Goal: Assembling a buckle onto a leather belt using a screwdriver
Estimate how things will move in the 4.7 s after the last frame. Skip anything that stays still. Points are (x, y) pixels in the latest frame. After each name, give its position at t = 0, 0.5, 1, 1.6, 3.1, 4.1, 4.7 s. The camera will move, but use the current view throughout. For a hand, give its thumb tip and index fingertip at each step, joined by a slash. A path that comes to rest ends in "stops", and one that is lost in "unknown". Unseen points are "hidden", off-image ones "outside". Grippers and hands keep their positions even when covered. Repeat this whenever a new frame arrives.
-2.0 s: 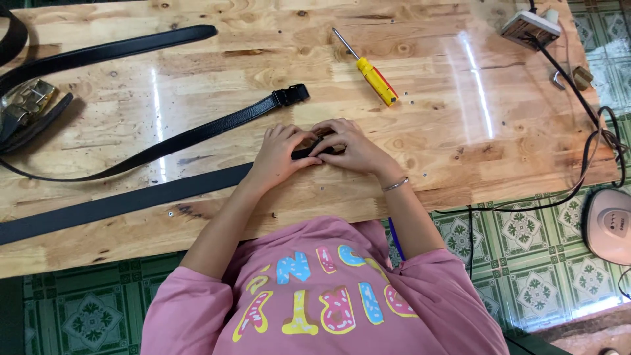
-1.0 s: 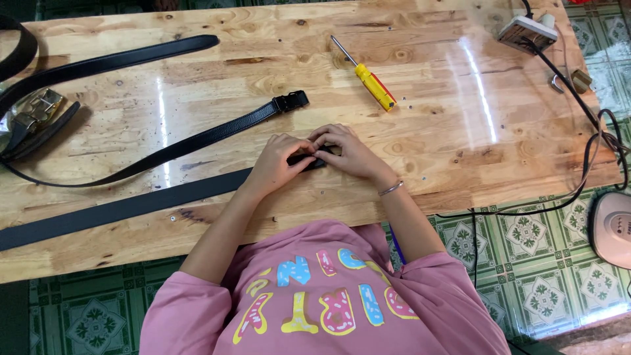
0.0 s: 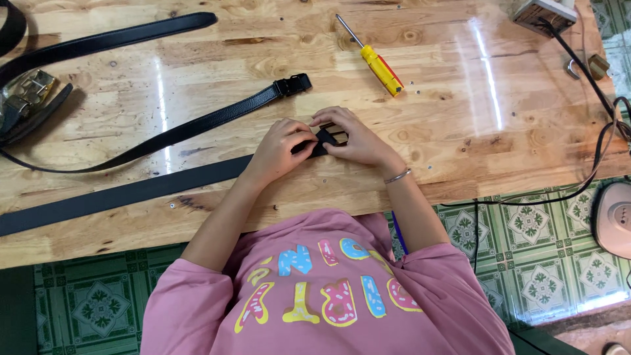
black leather belt with metal pin buckle: (177, 181) (178, 180) (174, 182) (164, 187) (161, 188) (169, 185) (168, 184)
left hand: (316, 143)/(315, 139) (319, 146)/(318, 143) (317, 152)/(313, 152) (321, 149)/(319, 142) (321, 151)/(323, 145) (296, 125)/(296, 117) (299, 128)/(300, 126)
right hand: (322, 148)/(312, 124) (324, 147)/(312, 121) (326, 145)/(313, 122) (328, 146)/(314, 123) (334, 140)/(317, 111) (324, 141)/(316, 122) (322, 149)/(318, 141)

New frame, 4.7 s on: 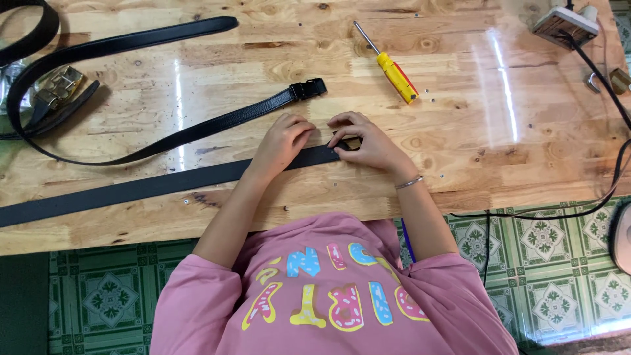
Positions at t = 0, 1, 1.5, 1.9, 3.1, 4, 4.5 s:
left hand: (312, 131)/(314, 129) (326, 141)/(330, 138) (328, 149)/(330, 138) (328, 154)/(329, 135) (328, 156)/(327, 141) (327, 155)/(322, 143) (327, 156)/(322, 144)
right hand: (335, 152)/(331, 145) (328, 147)/(332, 136) (337, 134)/(334, 130) (333, 150)/(331, 148) stops

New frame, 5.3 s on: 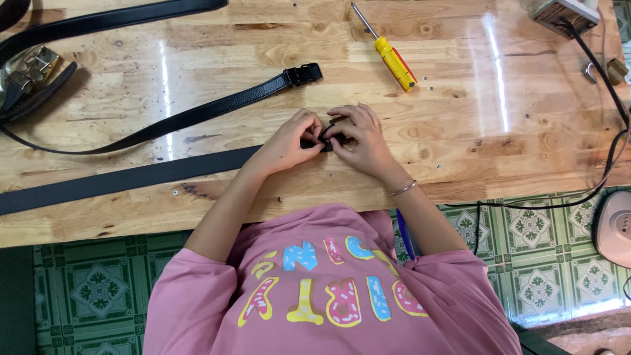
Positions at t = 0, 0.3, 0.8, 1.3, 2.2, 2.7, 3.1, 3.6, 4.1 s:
yellow and red screwdriver: (386, 50) (386, 50) (386, 50) (386, 50) (386, 50) (386, 50) (386, 50) (391, 52) (393, 109)
left hand: (322, 147)/(315, 135) (322, 146)/(315, 135) (321, 146)/(318, 133) (322, 145)/(318, 134) (321, 147)/(317, 136) (322, 146)/(318, 135) (321, 146)/(319, 135) (348, 150)/(330, 124) (341, 158)/(328, 129)
right hand: (330, 142)/(329, 135) (328, 148)/(337, 137) (337, 139)/(338, 145) (343, 135)/(329, 133) (341, 133)/(339, 143) (342, 135)/(343, 148) (370, 98)/(374, 107) (400, 70)/(411, 63) (399, 104)/(414, 92)

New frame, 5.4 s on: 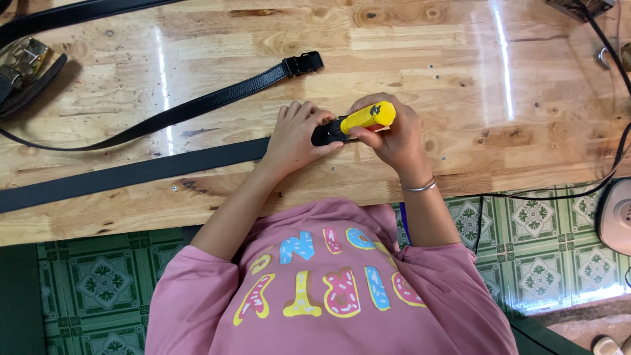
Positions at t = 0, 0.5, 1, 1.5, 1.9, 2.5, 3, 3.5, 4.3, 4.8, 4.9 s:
yellow and red screwdriver: (357, 121) (356, 116) (352, 118) (350, 114) (352, 125) (353, 118) (357, 123) (372, 114) (372, 109) (368, 113) (368, 113)
left hand: (339, 148)/(332, 120) (346, 144)/(337, 118) (345, 145)/(337, 117) (346, 147)/(339, 114) (347, 146)/(342, 115) (346, 145)/(343, 116) (346, 145)/(345, 114) (346, 145)/(345, 115) (344, 144)/(342, 116) (342, 143)/(340, 123) (343, 143)/(340, 123)
right hand: (346, 128)/(361, 109) (379, 113)/(365, 82) (352, 121)/(361, 94) (363, 115)/(359, 75) (349, 128)/(348, 108) (358, 124)/(362, 87) (354, 130)/(356, 100) (365, 118)/(367, 102) (360, 115)/(365, 98) (355, 119)/(362, 104) (354, 122)/(362, 104)

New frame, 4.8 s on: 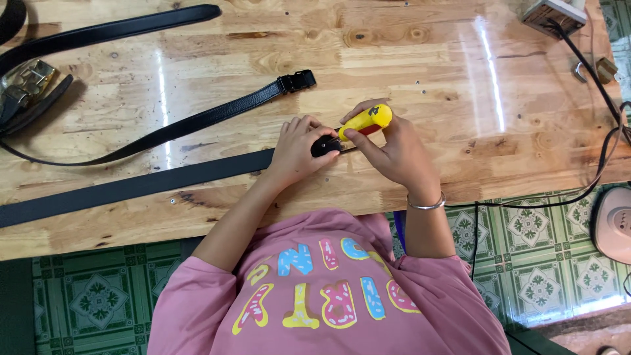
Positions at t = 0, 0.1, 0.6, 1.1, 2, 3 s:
yellow and red screwdriver: (356, 125) (356, 125) (351, 129) (342, 142) (330, 160) (347, 127)
right hand: (345, 132)/(351, 118) (344, 134)/(351, 117) (340, 135)/(347, 118) (334, 151)/(333, 133) (326, 172)/(317, 149) (349, 126)/(353, 96)

